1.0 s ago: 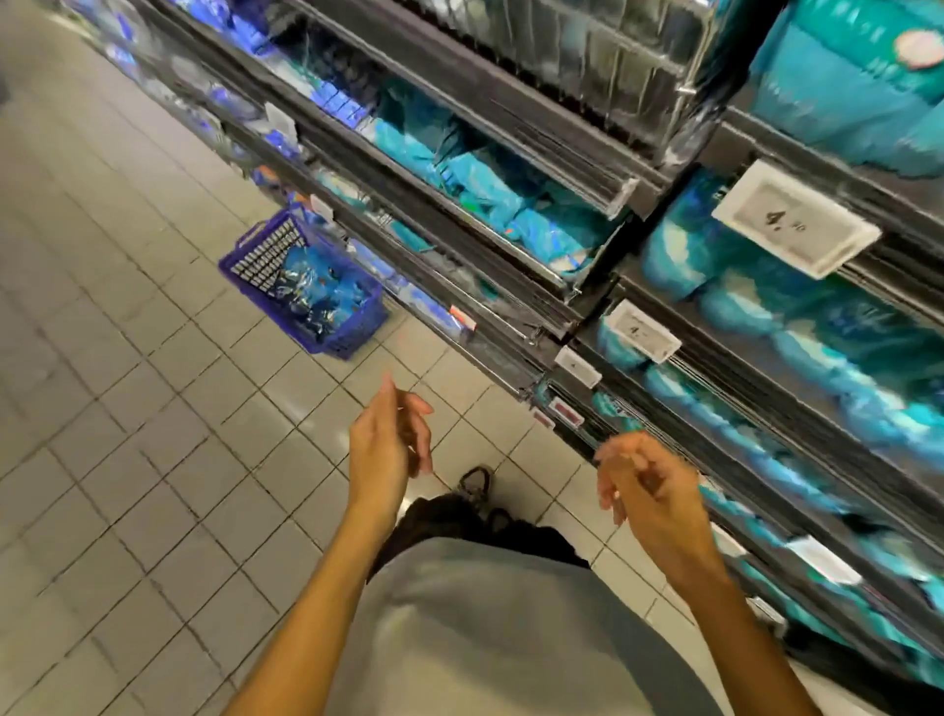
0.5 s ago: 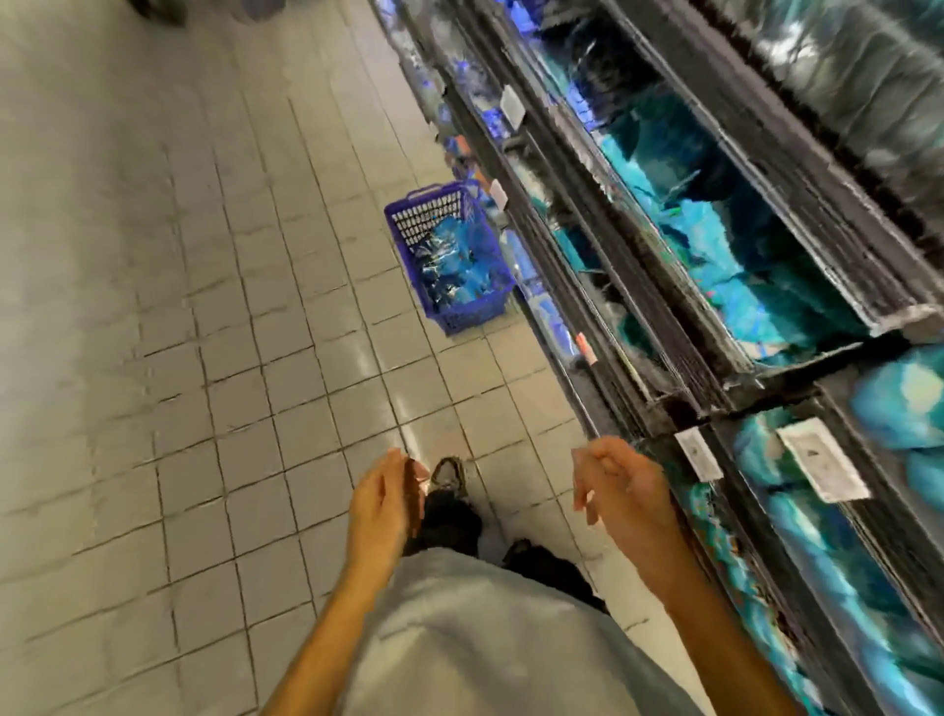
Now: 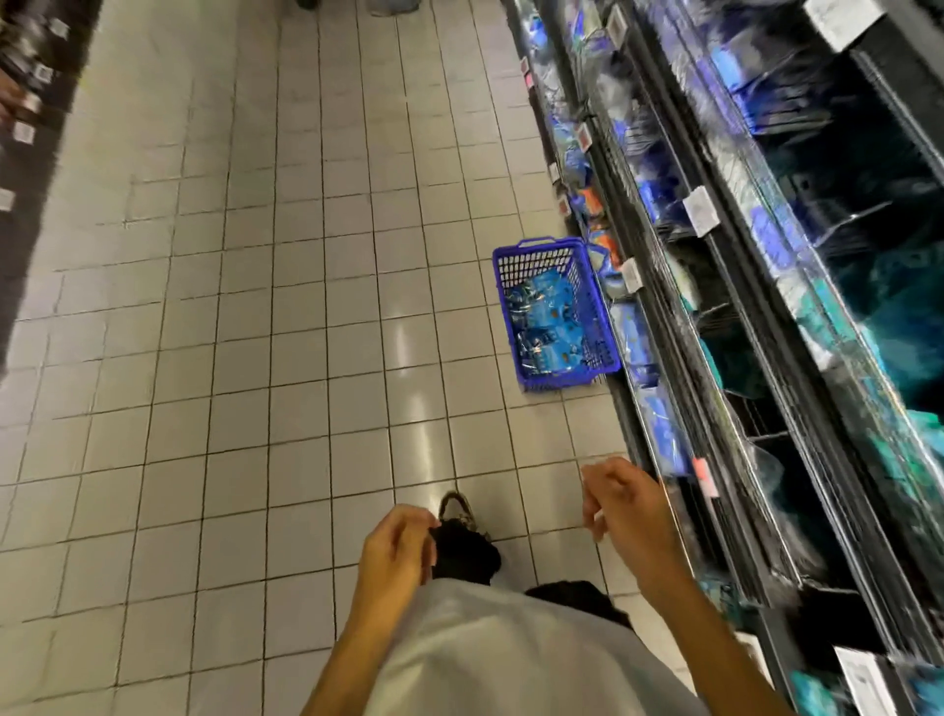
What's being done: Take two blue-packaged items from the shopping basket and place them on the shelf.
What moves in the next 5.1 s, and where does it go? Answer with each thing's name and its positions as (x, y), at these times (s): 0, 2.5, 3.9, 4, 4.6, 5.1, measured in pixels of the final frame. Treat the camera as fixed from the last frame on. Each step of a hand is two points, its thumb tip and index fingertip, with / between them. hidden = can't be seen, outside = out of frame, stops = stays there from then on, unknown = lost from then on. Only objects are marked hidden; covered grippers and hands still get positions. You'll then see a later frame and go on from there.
blue salt pouch: hidden (542, 318) (605, 129) (621, 132) (705, 265) (942, 684)
blue salt pouch: hidden (550, 352) (639, 233) (645, 236) (540, 415) outside
left hand: (422, 518)/(442, 531) (530, 331)/(526, 320) (597, 151)/(603, 168) (606, 155)/(617, 173) (661, 290)/(702, 297) (831, 676)/(920, 709)
right hand: (585, 476)/(588, 497) (552, 371)/(552, 381) (615, 254)/(627, 272) (620, 263)/(636, 278) (517, 420)/(533, 459) outside

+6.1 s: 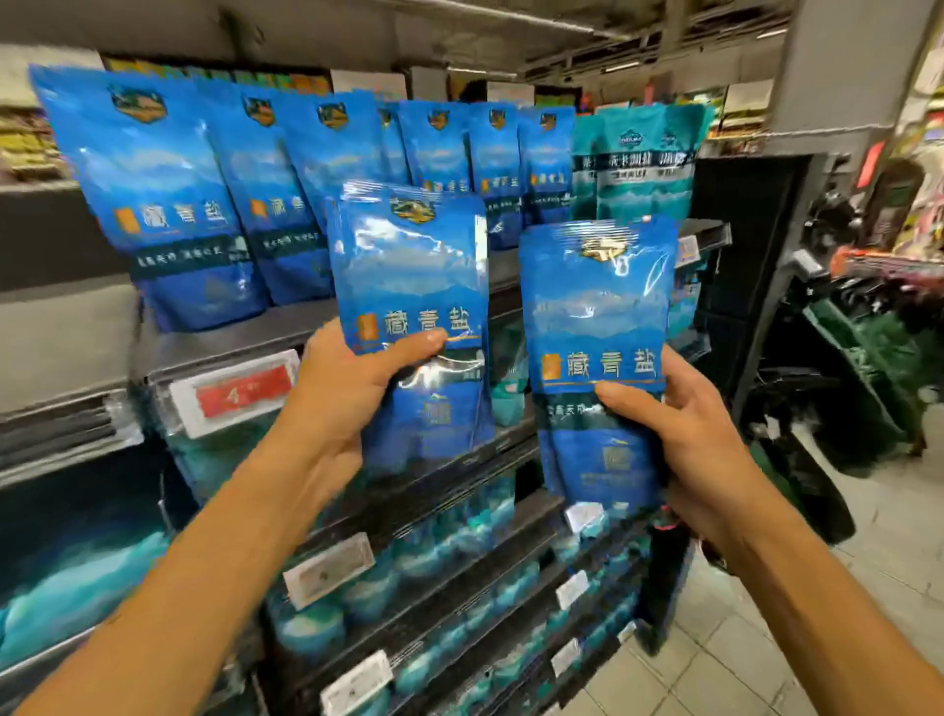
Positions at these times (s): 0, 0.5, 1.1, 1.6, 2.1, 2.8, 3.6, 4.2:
blue salt pouch: (416, 325) (424, 152) (424, 185) (423, 184) (427, 180) (455, 191) hidden hidden
blue salt pouch: (599, 362) (518, 142) (491, 180) (478, 181) (472, 182) (509, 188) hidden hidden
left hand: (444, 347)/(433, 308) (438, 181)/(428, 153) (442, 262)/(383, 255) (437, 251)/(397, 266) (419, 220)/(399, 251) (407, 412)/(416, 421) outside unknown
right hand: (595, 389)/(593, 348) (504, 185)/(506, 162) (490, 223)/(483, 213) (476, 222)/(474, 212) (478, 213)/(498, 225) (503, 394)/(506, 408) outside outside

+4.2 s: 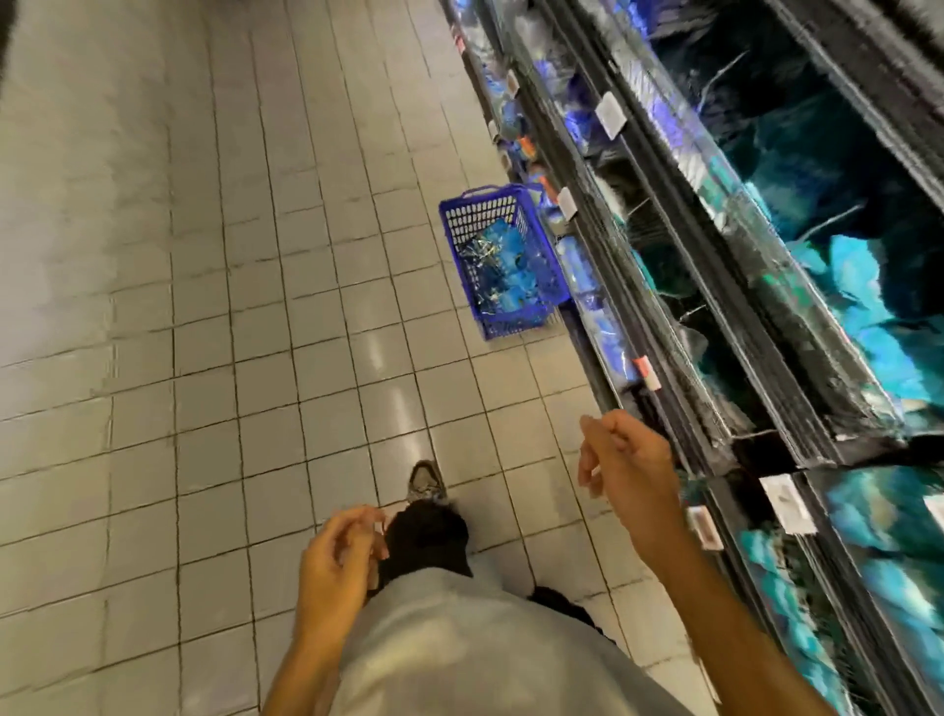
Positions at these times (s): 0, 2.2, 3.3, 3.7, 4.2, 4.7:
blue salt pouch: hidden hidden (497, 203) (505, 128) (503, 57) (572, 72)
blue salt pouch: hidden hidden (531, 223) (509, 143) (515, 88) (556, 107)
left hand: (370, 513)/(390, 518) (499, 308)/(497, 294) (488, 201)/(494, 200) (511, 126)/(512, 151) (521, 66)/(522, 97) (562, 86)/(557, 126)
right hand: (582, 424)/(591, 458) (526, 305)/(538, 310) (541, 221)/(533, 217) (536, 109)/(528, 117) (555, 48)/(565, 91) (560, 98)/(599, 107)

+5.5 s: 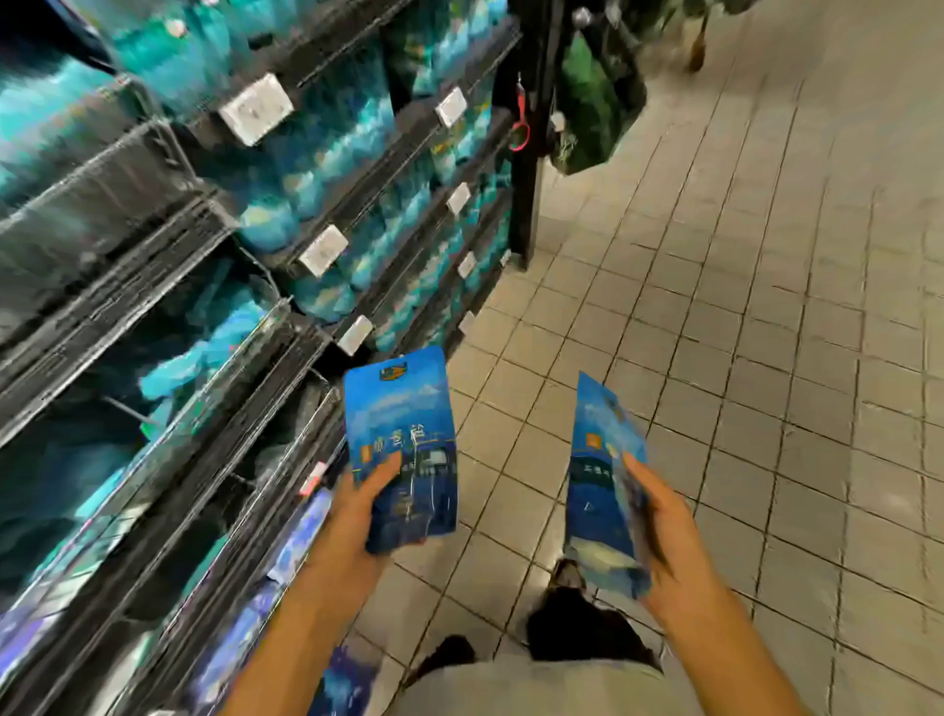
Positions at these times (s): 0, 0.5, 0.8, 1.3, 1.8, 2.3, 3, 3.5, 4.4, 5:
blue salt pouch: (401, 447) (557, 263) (561, 147) outside outside outside outside outside outside hidden
blue salt pouch: (608, 484) (743, 281) (712, 141) outside outside outside outside outside outside hidden
left hand: (403, 463)/(408, 445) (544, 272)/(562, 285) (569, 160)/(548, 167) outside outside outside outside outside outside (437, 12)/(444, 34)
right hand: (619, 461)/(592, 448) (722, 294)/(703, 294) (699, 161)/(695, 170) outside outside outside outside outside outside outside

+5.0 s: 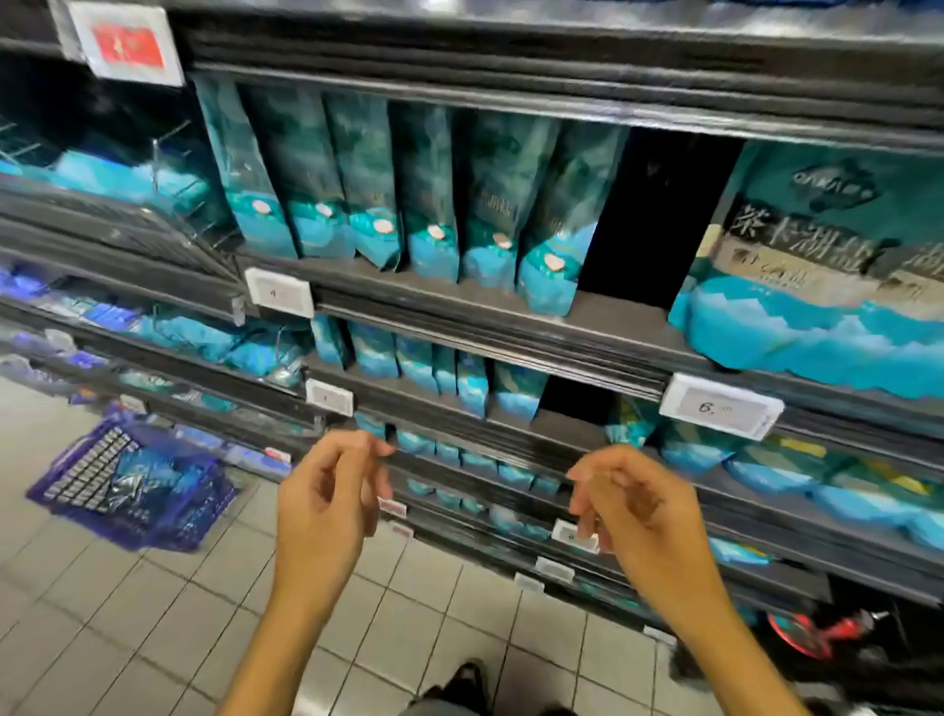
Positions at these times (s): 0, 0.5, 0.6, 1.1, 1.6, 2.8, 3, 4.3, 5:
blue salt pouch: hidden hidden hidden hidden hidden hidden hidden (146, 488) outside
blue salt pouch: hidden hidden hidden hidden hidden hidden hidden (178, 480) outside
left hand: (362, 432)/(393, 454) outside outside outside outside outside outside (147, 497)/(153, 491) outside
right hand: (581, 472)/(569, 486) (480, 703)/outside outside (156, 694)/(150, 709) (75, 610)/(45, 621) outside (71, 456)/(59, 459) (166, 491)/(179, 487) outside

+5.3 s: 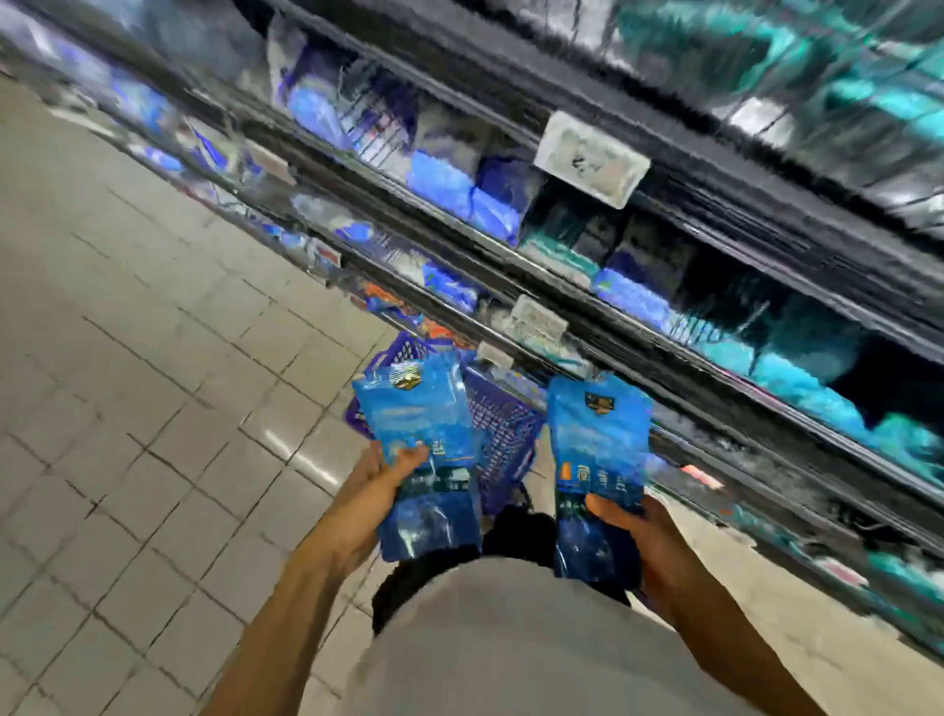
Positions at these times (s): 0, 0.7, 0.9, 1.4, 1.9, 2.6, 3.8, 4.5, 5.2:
blue salt pouch: (422, 455) (804, 688) outside outside outside hidden hidden hidden hidden
blue salt pouch: (599, 480) outside outside outside hidden hidden hidden hidden hidden
left hand: (433, 449)/(430, 430) outside/(781, 640) outside outside outside unknown
right hand: (582, 511)/(569, 488) outside outside outside unknown

